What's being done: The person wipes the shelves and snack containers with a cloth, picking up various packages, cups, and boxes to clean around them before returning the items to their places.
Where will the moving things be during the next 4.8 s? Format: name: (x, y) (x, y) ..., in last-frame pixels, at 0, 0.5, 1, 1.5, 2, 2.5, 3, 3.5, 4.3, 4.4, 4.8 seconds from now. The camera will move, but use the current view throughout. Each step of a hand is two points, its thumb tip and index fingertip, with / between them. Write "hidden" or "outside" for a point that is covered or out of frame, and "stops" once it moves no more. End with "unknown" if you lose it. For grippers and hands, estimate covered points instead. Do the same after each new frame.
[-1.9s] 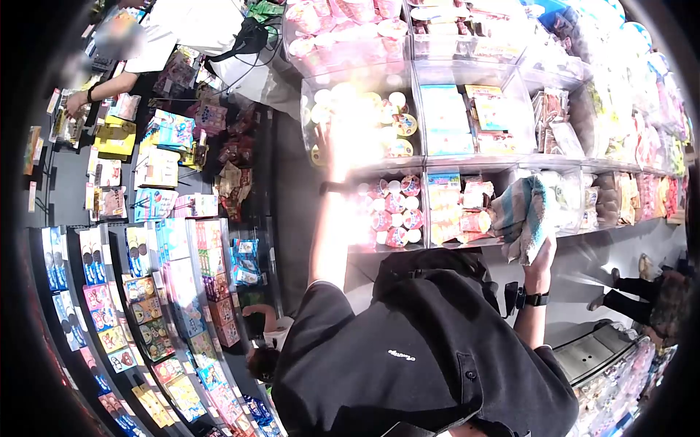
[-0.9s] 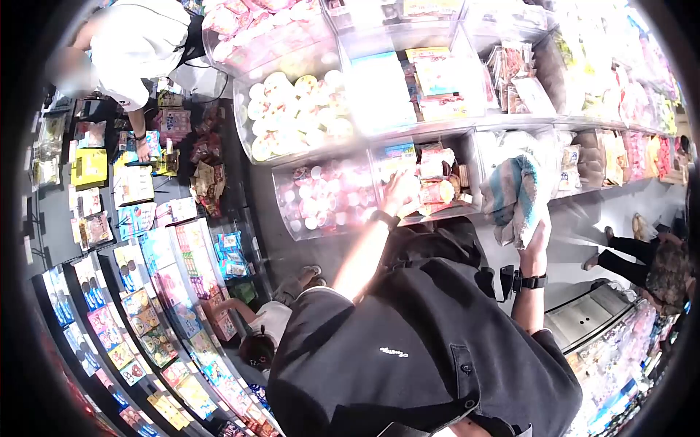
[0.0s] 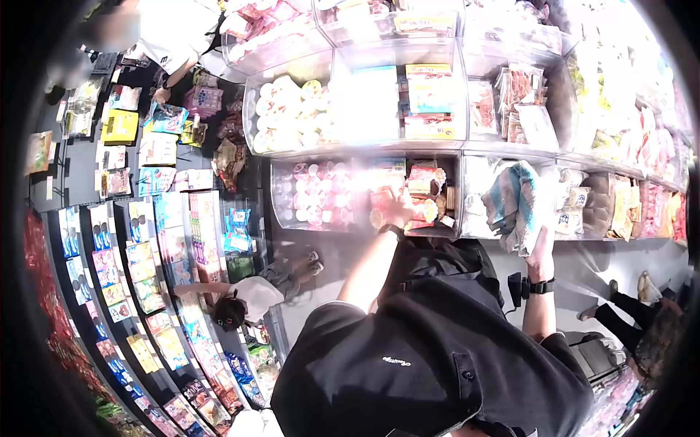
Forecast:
blue and white striped cloth: (514, 204) (516, 202) (511, 194) (505, 191) (496, 188) (386, 181) (306, 207) (336, 207) (566, 205) (585, 203) (583, 205)
pink snack cup: (423, 210) (423, 210) (423, 211) (426, 210) (411, 203) (321, 197) hidden hidden (405, 196) (414, 195) (418, 201)
left hand: (426, 208)/(404, 186) (419, 199)/(418, 185) (418, 205)/(416, 189) (424, 205)/(413, 186) (419, 198)/(419, 187) (314, 206)/(311, 170) (303, 199)/(329, 191) (328, 198)/(347, 188) (399, 186)/(408, 181) (403, 186)/(411, 182) (413, 188)/(411, 187)
right hand: (530, 221)/(535, 207) (527, 225)/(537, 208) (520, 225)/(536, 206) (512, 217)/(529, 198) (524, 205)/(512, 194) (405, 193)/(402, 173) (317, 241)/(306, 214) (348, 242)/(346, 215) (578, 208)/(562, 195) (599, 196)/(580, 183) (589, 188)/(566, 191)

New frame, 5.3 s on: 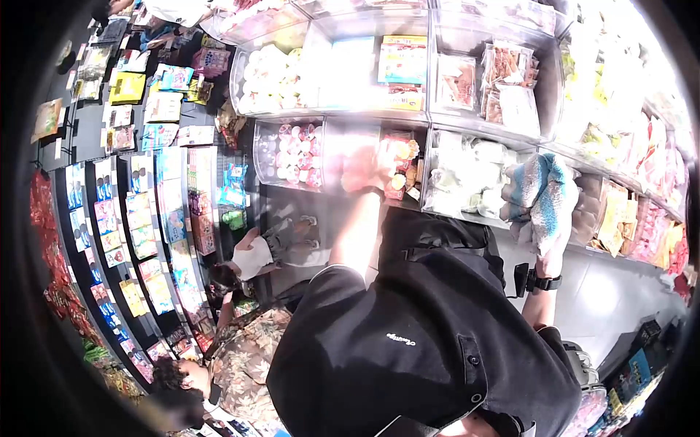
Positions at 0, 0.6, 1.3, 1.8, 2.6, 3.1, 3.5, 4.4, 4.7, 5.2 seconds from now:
blue and white striped cloth: (540, 200) (546, 194) (534, 229) (522, 263) (521, 239) (514, 226) (497, 168) (413, 166) (428, 164) (459, 181)
yellow and brown snack box: hidden hidden hidden hidden outside outside (311, 28) hidden hidden (419, 151)
left hand: (389, 158)/(384, 156) (395, 152)/(390, 150) (347, 32)/(347, 26) outside outside outside (348, 56)/(312, 28) (392, 163)/(418, 152) (412, 157)/(438, 148) (436, 169)/(420, 119)
right hand: (552, 167)/(525, 177) (553, 163)/(532, 174) (559, 225)/(531, 199) (550, 267)/(530, 238) (552, 240)/(534, 216) (550, 218)/(517, 191) (531, 155)/(485, 134) (428, 202)/(435, 174) (443, 199)/(451, 170) (466, 209)/(476, 179)

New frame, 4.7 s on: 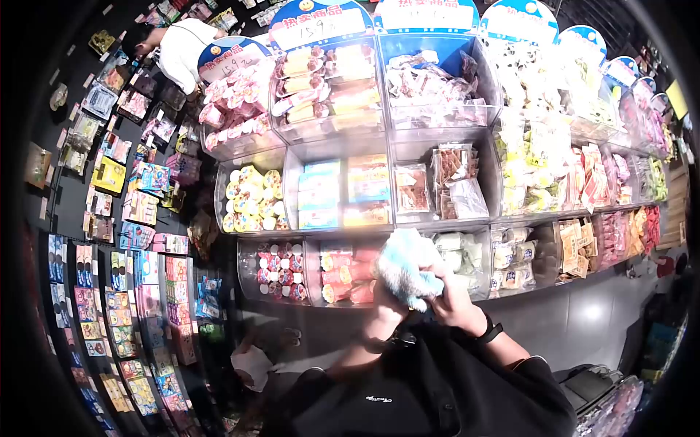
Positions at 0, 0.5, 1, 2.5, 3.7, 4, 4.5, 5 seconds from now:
blue and white striped cloth: (408, 269) (432, 275) (457, 260) (494, 280) (491, 290) (499, 280) (539, 267) (567, 255)
yellow and brown snack box: hidden (402, 262) (416, 264) (331, 94) (351, 91) (359, 100) hidden hidden
left hand: (396, 266)/(413, 256) (415, 271)/(396, 236) (397, 253)/(398, 235) (331, 101)/(329, 83) (357, 89)/(357, 78) (406, 165)/(408, 157) (460, 253)/(458, 246) (457, 267)/(444, 245)
right hand: (423, 291)/(425, 269) (442, 294)/(444, 270) (466, 268)/(455, 242) (508, 286)/(507, 273) (513, 299)/(503, 281) (521, 288)/(515, 274) unknown

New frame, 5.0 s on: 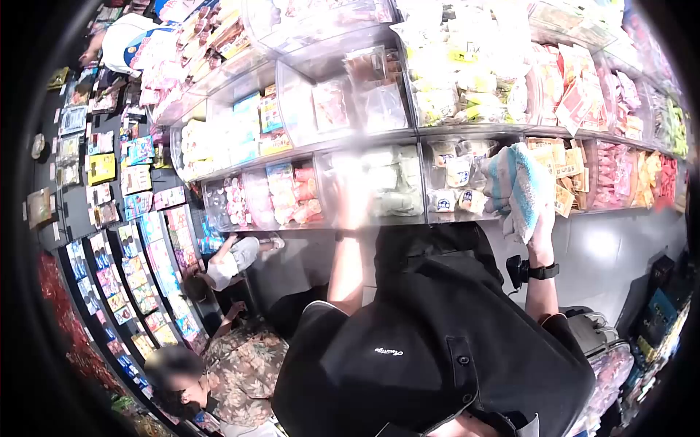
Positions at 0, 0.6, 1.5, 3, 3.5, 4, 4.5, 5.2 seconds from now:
blue and white striped cloth: (517, 188) (436, 183) (405, 221) (401, 208) (359, 204) (440, 199) (517, 202) (587, 192)
pale green snack packet: (352, 175) (397, 214) (340, 231) (346, 213) (338, 198) (361, 182) (370, 175) hidden
left hand: (374, 188)/(355, 164) (388, 235)/(371, 180) (374, 266)/(325, 197) (368, 241)/(336, 182) (365, 222)/(360, 208) (365, 200)/(352, 174) (381, 188)/(352, 163) (488, 120)/(482, 113)
right hand: (540, 197)/(533, 182) (450, 207)/(449, 183) (420, 248)/(407, 236) (413, 218)/(414, 188) (379, 238)/(373, 209) (456, 204)/(455, 187) (537, 212)/(534, 193) (606, 203)/(598, 185)

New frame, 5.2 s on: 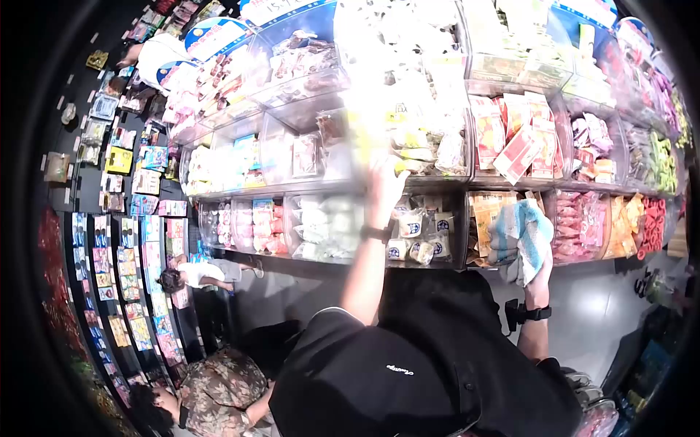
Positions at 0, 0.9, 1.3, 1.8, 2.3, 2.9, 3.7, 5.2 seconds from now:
blue and white striped cloth: (521, 238) (350, 225) (334, 218) (316, 215) (341, 216) (437, 254) (431, 244) (427, 233)
clear snack packet with yellow label: (380, 147) (335, 242) (283, 229) (294, 221) (305, 218) (357, 136) (364, 143) (350, 142)
left hand: (409, 171)/(401, 165) (345, 244)/(343, 214) (290, 242)/(294, 215) (303, 241)/(307, 203) (316, 232)/(314, 200) (360, 157)/(362, 140) (377, 166)/(372, 149) (351, 172)/(350, 156)
right hand: (543, 248)/(537, 231) (362, 244)/(358, 219) (339, 230)/(345, 212) (321, 233)/(330, 215) (346, 231)/(358, 218) (449, 267)/(458, 254) (444, 256)/(453, 243) (445, 246)/(455, 233)

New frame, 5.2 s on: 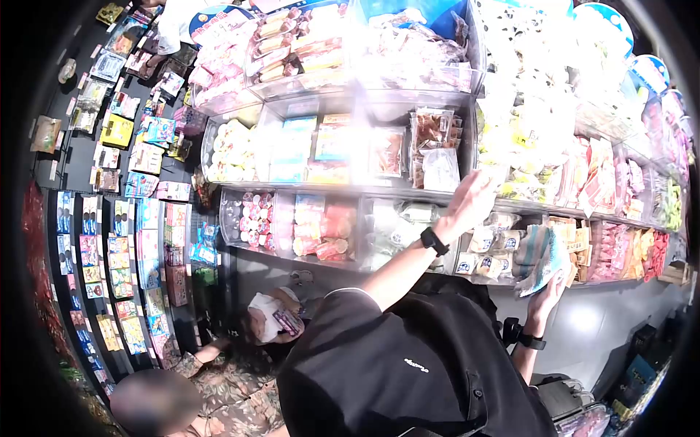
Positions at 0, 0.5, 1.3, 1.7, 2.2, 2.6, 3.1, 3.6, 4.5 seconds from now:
blue and white striped cloth: (539, 258) (538, 251) (533, 243) (470, 210) (493, 224) (520, 253) (507, 252) (474, 271) (404, 260)
flat white snack packet: (440, 169) (439, 170) (426, 162) (453, 205) (460, 189) (431, 149) (412, 222) (399, 228) (399, 228)
left hand: (489, 191)/(495, 174) (438, 173)/(430, 173) (419, 171)/(419, 161) (450, 237)/(447, 220) (444, 214)/(436, 210) (433, 154)/(423, 141) (410, 230)/(412, 223) (363, 303)/(360, 298) (340, 247)/(339, 242)
right hand: (560, 272)/(562, 259) (557, 264)/(558, 252) (551, 257)/(551, 243) (479, 228)/(487, 214) (503, 233)/(506, 221) (535, 259)/(538, 249) (525, 254)/(523, 241) (492, 270)/(486, 257) (420, 271)/(429, 256)

